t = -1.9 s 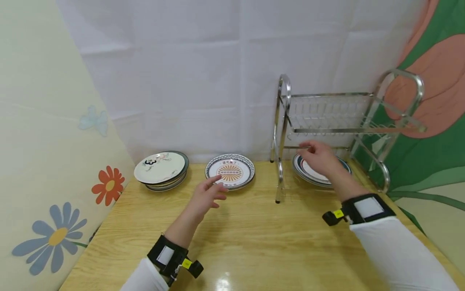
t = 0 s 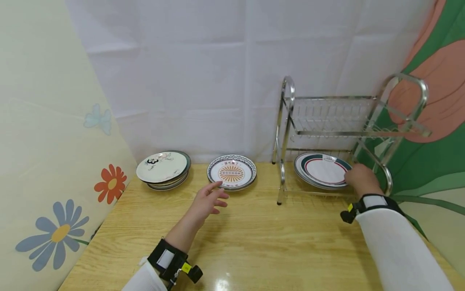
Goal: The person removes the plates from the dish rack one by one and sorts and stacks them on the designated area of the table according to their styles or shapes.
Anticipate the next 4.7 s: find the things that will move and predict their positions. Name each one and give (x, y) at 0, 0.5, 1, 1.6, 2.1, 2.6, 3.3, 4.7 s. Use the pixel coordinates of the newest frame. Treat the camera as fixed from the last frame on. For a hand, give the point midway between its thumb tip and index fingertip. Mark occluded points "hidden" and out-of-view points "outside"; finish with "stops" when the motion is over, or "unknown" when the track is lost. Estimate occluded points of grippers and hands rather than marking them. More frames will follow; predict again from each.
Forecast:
white plate with teal rim and red ring: (325, 171) (327, 170) (329, 169) (323, 168) (300, 174) (257, 182) (246, 183) (240, 178)
left hand: (232, 186) (231, 185) (229, 185) (229, 184) (231, 183) (231, 178) (232, 178) (226, 178)

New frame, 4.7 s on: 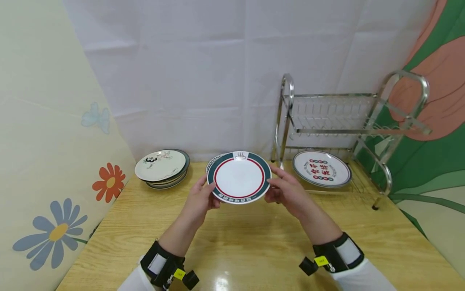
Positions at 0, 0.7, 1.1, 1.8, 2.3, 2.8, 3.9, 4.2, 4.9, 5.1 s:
white plate with teal rim and red ring: (239, 177) (231, 159) (228, 156) (228, 168) stops
left hand: (225, 177) (219, 163) (218, 160) (220, 168) (219, 169) (219, 169) (219, 175) (219, 175) (220, 173) (217, 170)
right hand: (275, 173) (263, 185) (256, 194) stops

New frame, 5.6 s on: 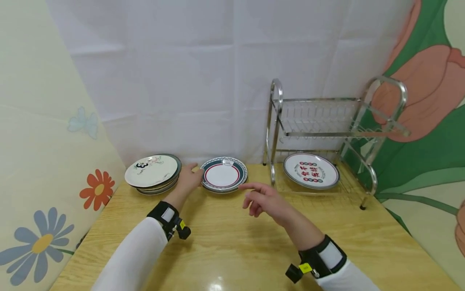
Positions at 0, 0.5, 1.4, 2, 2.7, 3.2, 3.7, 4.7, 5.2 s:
white plate with red Chinese characters: (311, 171) (311, 171) (311, 171) (311, 171) (311, 170) (312, 171) (314, 170) (310, 168) (288, 177)
left hand: (208, 166) (217, 171) (214, 180) (215, 186) (215, 187) (214, 187) (213, 187) (213, 189) (219, 190)
right hand: (253, 191) (281, 168) (334, 148) (346, 164) (346, 171) (350, 175) (351, 166) (345, 159) (320, 164)

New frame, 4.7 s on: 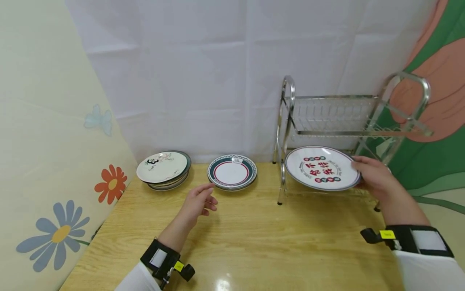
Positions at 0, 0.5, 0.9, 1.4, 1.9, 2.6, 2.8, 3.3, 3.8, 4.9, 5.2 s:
white plate with red Chinese characters: (323, 168) (299, 177) (271, 183) (247, 184) (242, 183) (236, 178) (235, 178) (231, 170) (226, 148) (230, 169) (230, 171)
left hand: (222, 187) (228, 188) (230, 181) (225, 174) (222, 179) (221, 177) (219, 176) (212, 168) (207, 148) (217, 165) (217, 167)
right hand: (360, 159) (333, 164) (305, 166) (283, 166) (279, 166) (278, 170) (277, 171) (273, 170) (260, 189) (253, 200) (253, 200)

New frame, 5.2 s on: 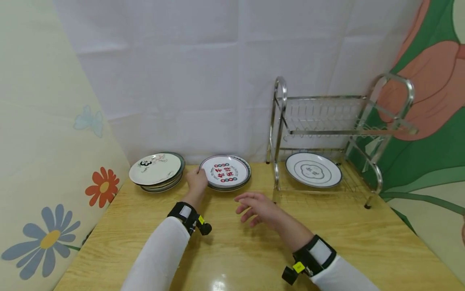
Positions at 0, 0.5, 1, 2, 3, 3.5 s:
left hand: (212, 168) (213, 170) (214, 170) (209, 162) (221, 175) (221, 180)
right hand: (247, 200) (247, 200) (247, 200) (251, 192) (294, 155) (325, 143)

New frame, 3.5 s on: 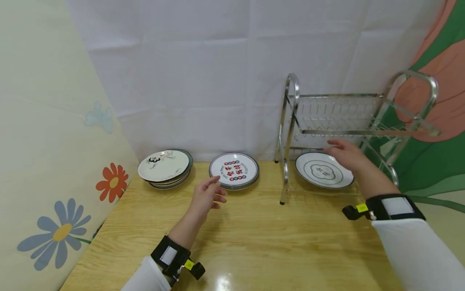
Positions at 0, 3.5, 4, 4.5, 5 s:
white plate with blue rim and black emblem: (324, 171) hidden (326, 165) (312, 175) (267, 176)

